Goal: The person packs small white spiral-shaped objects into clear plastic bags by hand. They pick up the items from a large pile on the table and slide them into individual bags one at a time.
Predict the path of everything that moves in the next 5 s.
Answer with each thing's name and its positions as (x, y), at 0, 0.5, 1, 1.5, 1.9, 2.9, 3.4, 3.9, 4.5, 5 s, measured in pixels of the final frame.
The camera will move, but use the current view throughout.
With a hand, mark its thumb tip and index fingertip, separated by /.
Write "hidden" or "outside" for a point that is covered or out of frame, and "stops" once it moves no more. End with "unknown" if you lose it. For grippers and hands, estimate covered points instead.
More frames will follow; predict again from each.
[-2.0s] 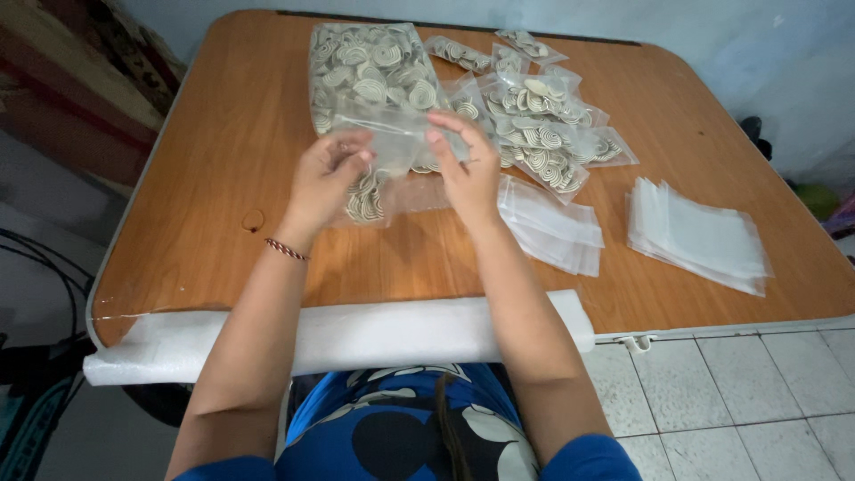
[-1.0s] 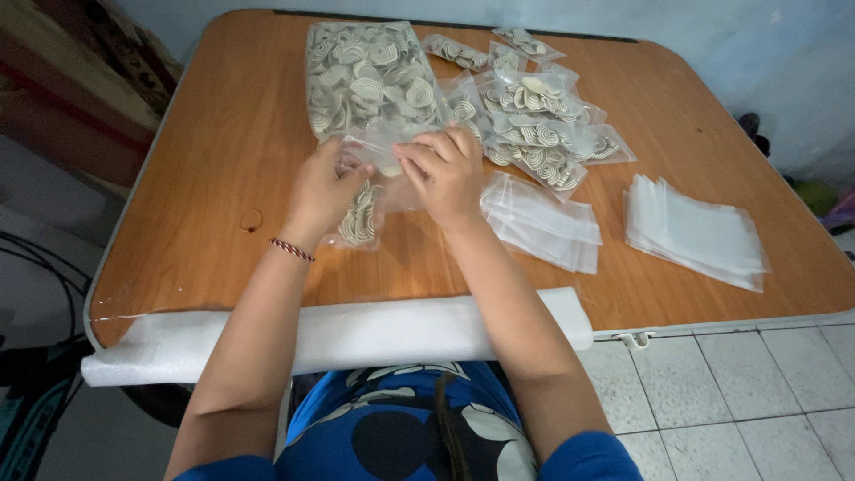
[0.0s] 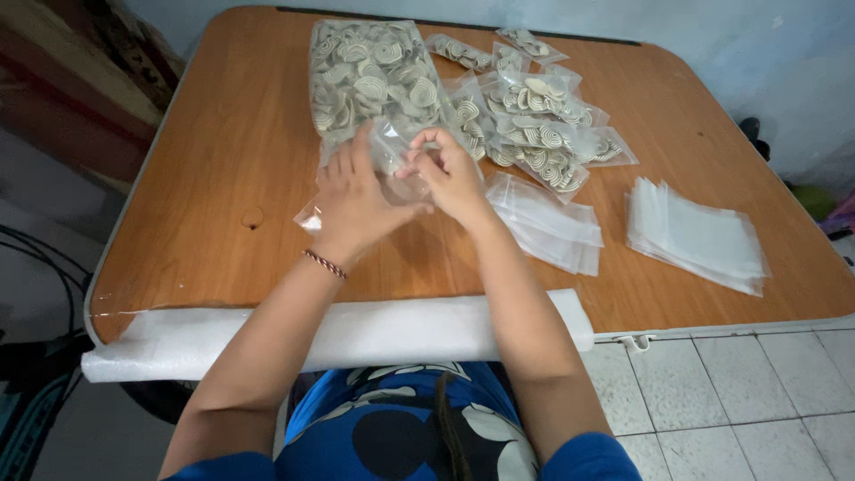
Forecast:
small clear plastic bag of spirals: (358, 180) (348, 179) (320, 160) (310, 158) (316, 159) (314, 168) (324, 177) (335, 180) (332, 164) (298, 142)
white spiral piece: hidden hidden hidden hidden hidden (382, 179) (396, 146) (365, 167) hidden hidden
left hand: (428, 208)/(370, 123) (386, 160)/(326, 110) (320, 102)/(304, 101) (282, 96)/(320, 97) (309, 118)/(306, 98) (368, 185)/(309, 112) (361, 198)/(336, 132) (368, 214)/(352, 136) (378, 184)/(322, 103) (309, 118)/(264, 83)
right hand: (414, 155)/(409, 145) (465, 126)/(453, 128) (416, 188)/(404, 176) (369, 210)/(361, 195) (381, 204)/(379, 191) (393, 194)/(390, 188) (418, 167)/(414, 149) (417, 151)/(404, 140) (423, 146)/(412, 142) (383, 207)/(363, 186)

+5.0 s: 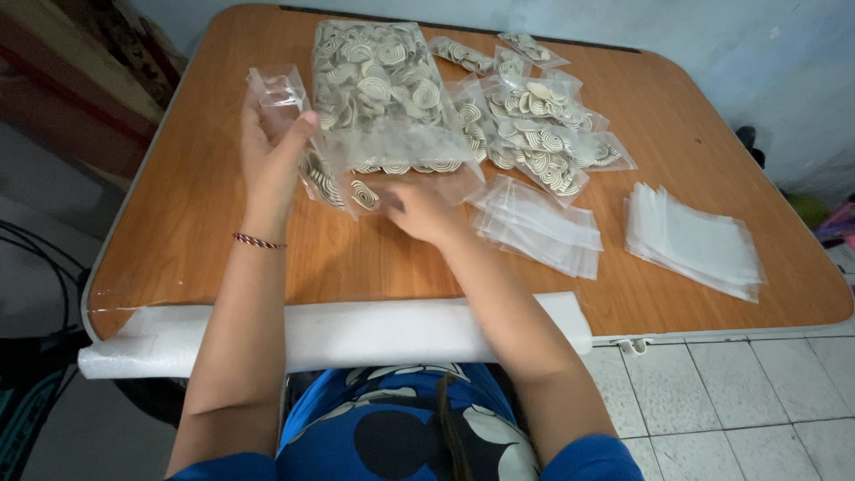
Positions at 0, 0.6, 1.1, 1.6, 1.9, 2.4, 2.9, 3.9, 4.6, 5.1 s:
small clear plastic bag of spirals: (302, 140) (301, 149) (334, 177) (352, 189) (355, 189) (335, 176) (335, 178) (342, 189) (357, 196) (364, 202)
white spiral piece: (363, 195) (375, 188) (417, 142) (387, 177) (372, 192) (341, 170) (339, 170) hidden hidden hidden
white spiral piece: hidden hidden hidden hidden hidden hidden hidden (431, 176) (440, 137) (408, 161)
left hand: (313, 116)/(268, 81) (336, 133)/(263, 96) (379, 191)/(331, 122) (395, 221)/(372, 145) (400, 217)/(379, 145) (375, 185)/(328, 114) (373, 186)/(323, 112) (369, 195)/(341, 134) (365, 182)/(358, 142) (375, 193)/(375, 149)
right hand: (384, 208)/(365, 186) (387, 201)/(386, 200) (438, 142)/(425, 150) (403, 172)/(396, 180) (408, 163)/(394, 183) (422, 170)/(417, 193) (428, 187)/(437, 165) (416, 181)/(426, 178) (461, 144)/(461, 134) (421, 165)/(422, 156)

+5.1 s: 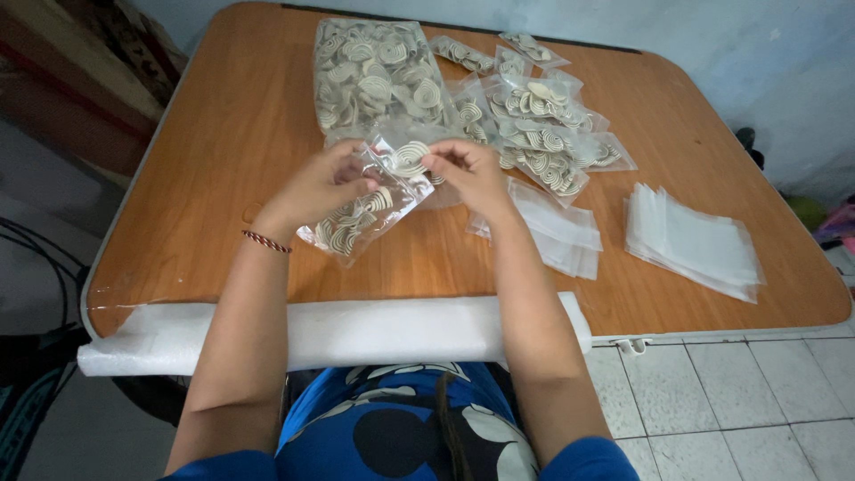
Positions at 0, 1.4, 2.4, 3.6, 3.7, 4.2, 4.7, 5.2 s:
small clear plastic bag of spirals: (366, 200) (356, 215) (357, 214) (363, 226) (364, 227) (365, 226) (365, 210) (346, 178)
white spiral piece: (410, 159) (371, 181) (363, 185) (371, 196) (372, 195) (373, 189) (371, 182) (334, 158)
left hand: (377, 191)/(377, 147) (375, 201)/(374, 173) (380, 208)/(388, 185) (386, 221)/(399, 201) (384, 217)/(397, 198) (386, 202)/(396, 195) (387, 197)/(392, 180) (366, 175)/(367, 156)
right hand: (423, 164)/(424, 154) (395, 183)/(388, 172) (398, 198)/(396, 199) (400, 205)/(413, 220) (394, 202)/(410, 210) (392, 186)/(399, 186) (409, 172)/(401, 182) (453, 153)/(433, 173)

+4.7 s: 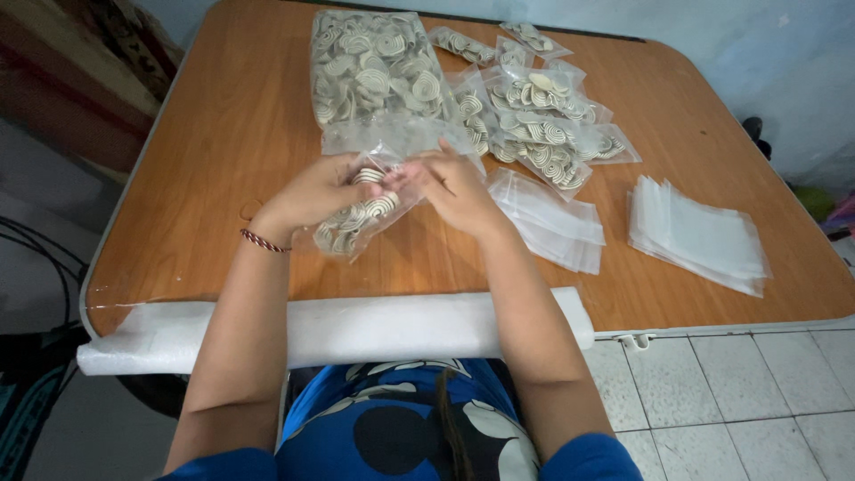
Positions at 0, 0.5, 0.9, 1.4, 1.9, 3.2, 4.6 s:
small clear plastic bag of spirals: (362, 206) (342, 173) (328, 165) (322, 161) (304, 151) stops
white spiral piece: (367, 176) (330, 153) (318, 140) (307, 137) (287, 125) hidden hidden
left hand: (384, 192)/(389, 175) (362, 170)/(364, 150) (351, 142)/(350, 126) (340, 137)/(338, 123) (315, 119)/(310, 106) (308, 107)/(313, 108) (299, 108)/(302, 108)
right hand: (405, 167)/(398, 176) (451, 147)/(431, 167) (412, 187)/(408, 178) (402, 184)/(412, 169) (403, 188)/(411, 167) (396, 182)/(384, 170) (415, 224)/(415, 217)

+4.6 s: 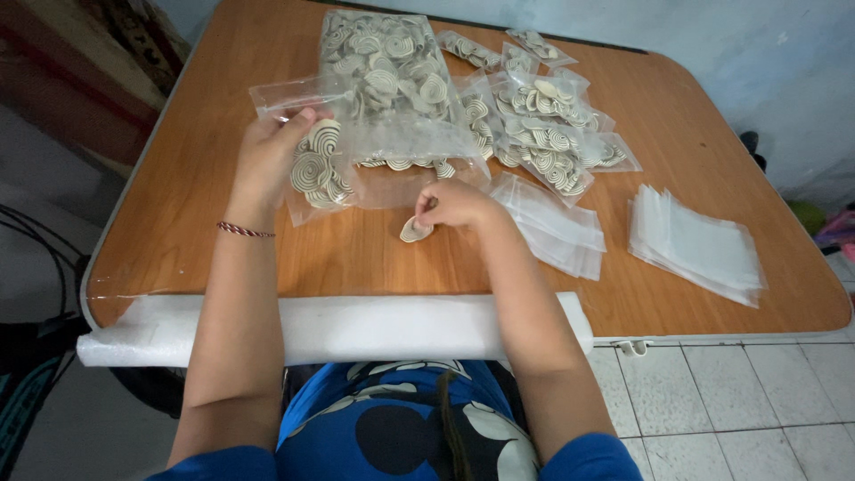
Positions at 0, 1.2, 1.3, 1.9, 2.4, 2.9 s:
small clear plastic bag of spirals: (309, 151) (353, 206) stops
white spiral piece: (415, 230) (418, 152) (421, 150) (414, 154) (406, 157) (385, 168)
left hand: (312, 108)/(315, 108) (374, 191)/(389, 174) (378, 195)/(393, 178) (375, 184)/(390, 167) (380, 187)/(395, 162) (383, 185)/(392, 158)
right hand: (420, 226)/(419, 220) (422, 151)/(415, 137) (424, 147)/(417, 135) (418, 156)/(408, 142) (417, 159)/(410, 142) (409, 168)/(400, 157)

